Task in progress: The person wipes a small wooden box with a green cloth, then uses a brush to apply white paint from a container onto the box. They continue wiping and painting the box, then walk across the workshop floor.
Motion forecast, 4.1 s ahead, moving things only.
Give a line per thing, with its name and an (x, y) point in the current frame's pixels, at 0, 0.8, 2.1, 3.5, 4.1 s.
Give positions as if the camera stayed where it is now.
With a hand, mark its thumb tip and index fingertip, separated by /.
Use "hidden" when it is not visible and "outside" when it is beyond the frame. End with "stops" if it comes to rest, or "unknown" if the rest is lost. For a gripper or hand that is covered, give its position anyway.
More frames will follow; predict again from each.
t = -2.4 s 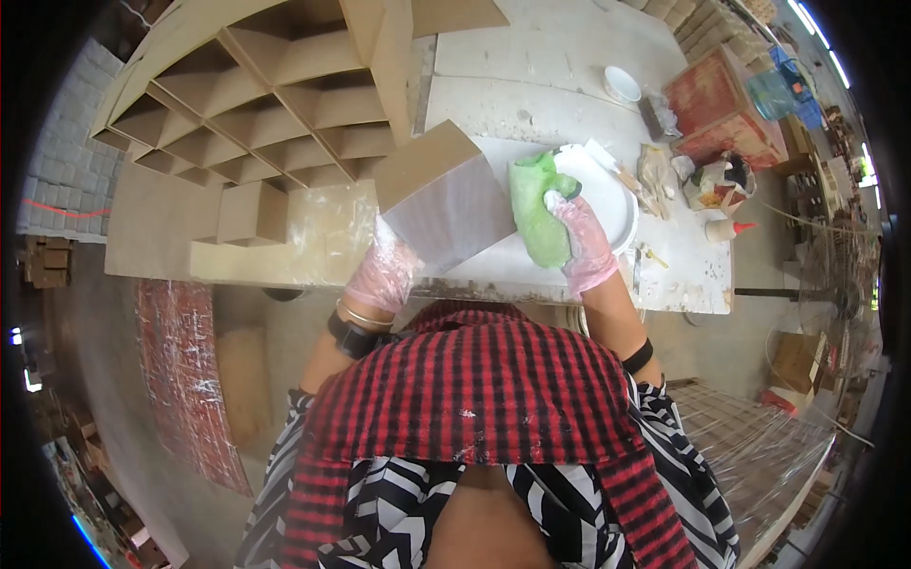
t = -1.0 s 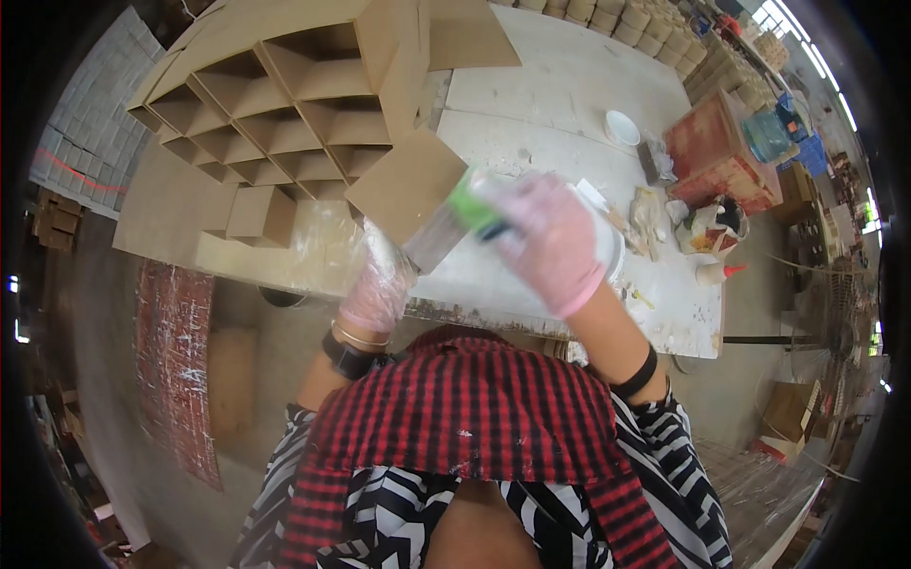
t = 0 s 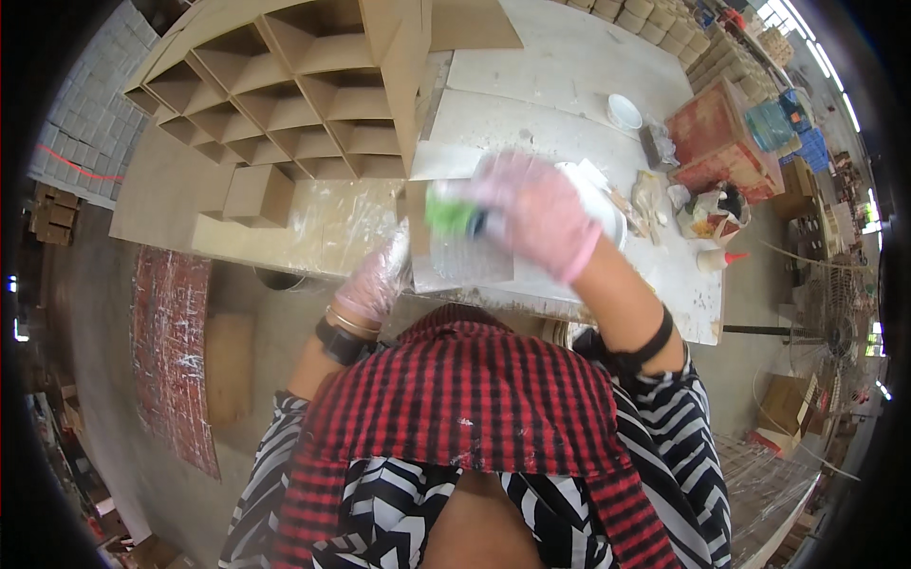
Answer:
small open wooden box: (458, 245) (465, 241) (433, 207) (471, 217) (471, 206)
green cloth: (451, 212) (445, 161) (616, 233) (532, 163) (516, 196)
left hand: (408, 204)/(443, 205) (421, 207)/(457, 214) (389, 191)/(418, 181) (447, 191)/(473, 191) (442, 190)/(467, 190)
right hand: (470, 209)/(444, 195) (476, 157)/(452, 144) (617, 217)/(611, 207) (530, 154)/(527, 137) (539, 197)/(518, 156)

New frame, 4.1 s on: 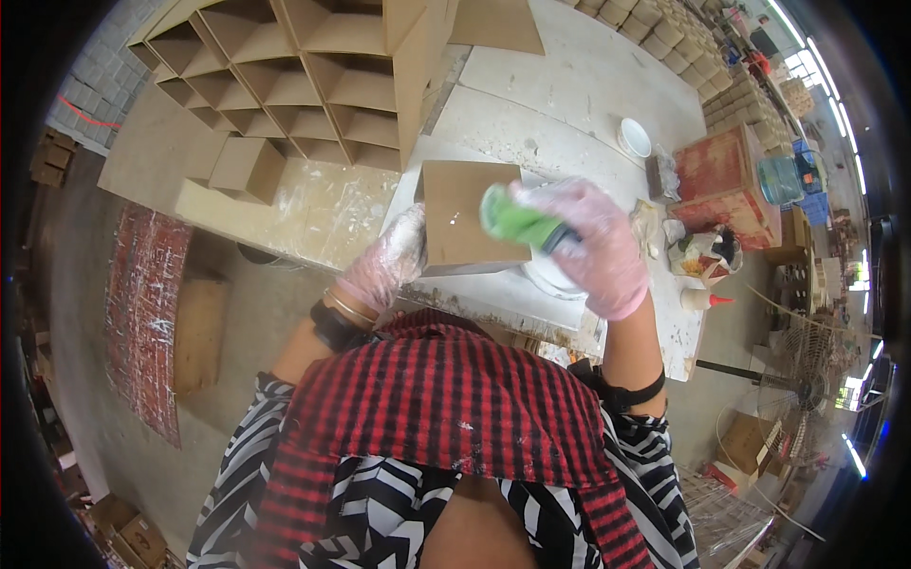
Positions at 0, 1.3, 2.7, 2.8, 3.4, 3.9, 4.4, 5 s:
small open wooden box: (467, 216) (444, 229) (450, 216) (462, 238) (455, 223) (442, 205) (441, 218) (463, 252)
green cloth: (518, 220) (458, 230) (437, 266) (492, 167) (521, 217) (476, 242) (486, 234) (431, 204)
left hand: (440, 195)/(466, 198) (424, 215)/(453, 216) (437, 220)/(460, 217) (430, 220)/(455, 222) (427, 203)/(459, 204) (422, 184)/(454, 182) (422, 191)/(463, 198) (442, 214)/(469, 224)
right hand: (541, 225)/(529, 181) (481, 235)/(459, 207) (461, 265)/(434, 246) (507, 184)/(502, 152) (528, 222)/(523, 190) (495, 257)/(481, 219) (505, 242)/(486, 219) (452, 208)/(432, 180)

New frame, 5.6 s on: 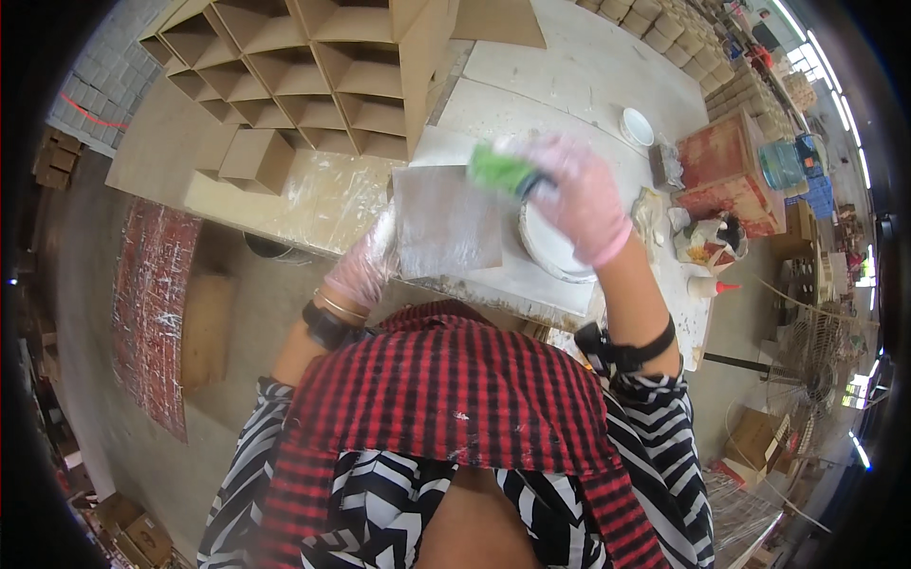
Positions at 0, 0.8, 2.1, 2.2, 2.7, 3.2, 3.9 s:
small open wooden box: (447, 220) (429, 188) (451, 205) (452, 195) (435, 173) (439, 192) (418, 186)
green cloth: (500, 169) (485, 212) (508, 148) (516, 153) (505, 165) (546, 193) (505, 262)
left hand: (411, 180)/(452, 188) (382, 162)/(422, 164) (437, 215)/(451, 198) (441, 216)/(451, 187) (416, 160)/(448, 157) (413, 170)/(440, 170) (441, 183)/(436, 178)
right hand: (521, 180)/(502, 148) (509, 229)/(490, 194) (514, 147)/(517, 127) (517, 155)/(521, 132) (518, 188)/(520, 145) (553, 198)/(562, 170) (513, 249)/(510, 244)

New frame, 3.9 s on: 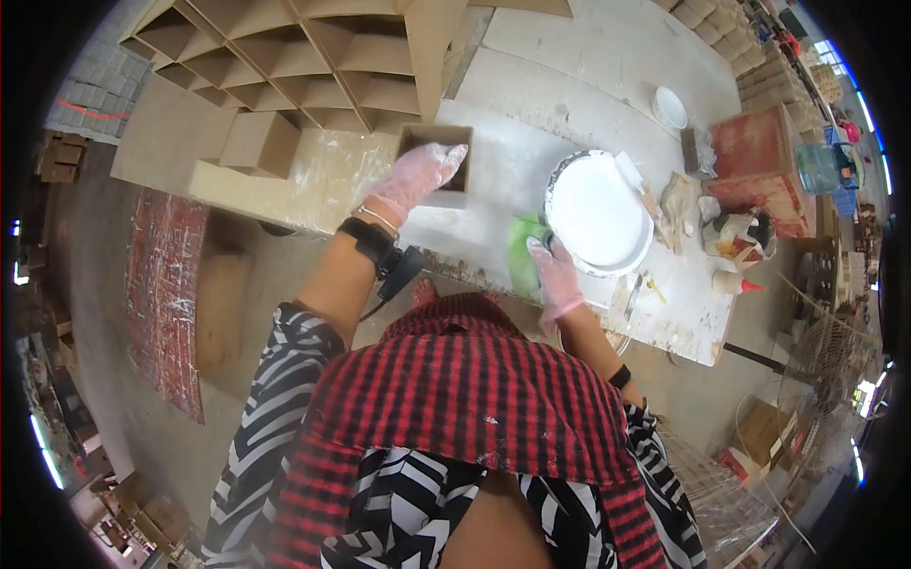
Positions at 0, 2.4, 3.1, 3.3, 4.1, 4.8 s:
green cloth: (527, 252) (497, 230) stops
wooden-handled paintbrush: (645, 196) (664, 217) (667, 247) (671, 233) (628, 243) (661, 211)
left hand: (458, 162)/(453, 156) (404, 252)/(408, 241) (388, 244)/(395, 233) stops
right hand: (535, 236)/(532, 230) (651, 227)/(659, 210) (662, 252)/(662, 244) (661, 239)/(664, 231) (616, 254)/(618, 232) (651, 221)/(656, 205)

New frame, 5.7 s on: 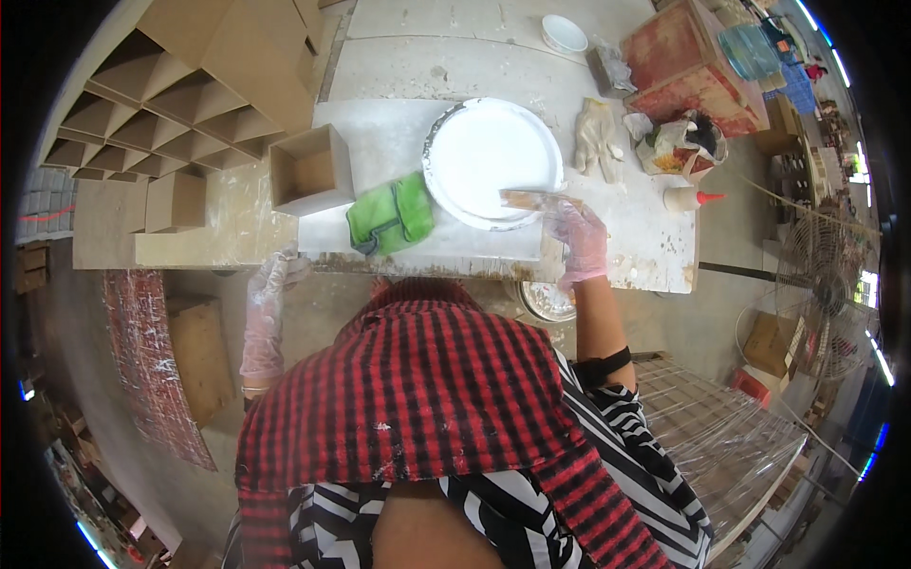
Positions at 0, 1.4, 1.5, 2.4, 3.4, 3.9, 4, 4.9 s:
wooden-handled paintbrush: (528, 199) (554, 165) (555, 163) (555, 149) (490, 176) (548, 183) stops
left hand: (280, 257)/(294, 245) (279, 259)/(292, 247) (280, 258)/(292, 247) (278, 256)/(291, 245) (278, 258)/(291, 250) (284, 252)/(296, 245) (285, 252)/(297, 245) (286, 298)/(298, 289)
right hand: (565, 203)/(559, 199) (616, 191)/(609, 182) (620, 190)/(613, 177) (615, 174)/(611, 156) (501, 189)/(488, 171) (599, 197)/(592, 186) (599, 202)/(590, 191) (515, 304)/(503, 307)

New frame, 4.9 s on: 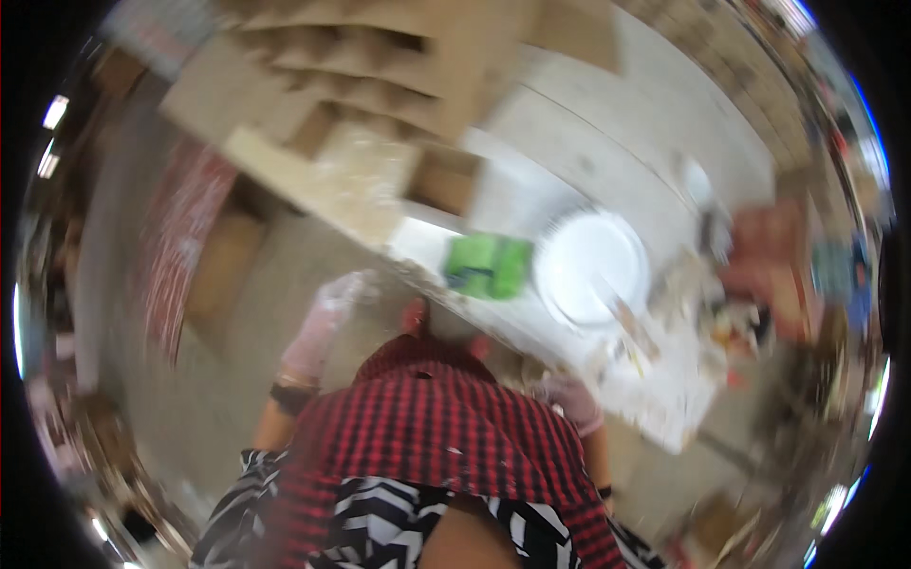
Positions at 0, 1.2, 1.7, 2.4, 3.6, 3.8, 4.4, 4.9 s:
left hand: (361, 278)/(372, 276) (240, 436)/(246, 429) (298, 470)/(302, 464) (187, 442)/(190, 438) (97, 321)/(100, 319) (113, 328)/(114, 328) (83, 254)/(85, 255) (62, 223)/(63, 223)
right hand: (545, 394)/(533, 390) (180, 312)/(188, 314) (154, 345)/(162, 347) (135, 313)/(140, 314) (93, 245)/(96, 247) (84, 239)/(87, 239) (90, 195)/(92, 196) (66, 160)/(67, 158)

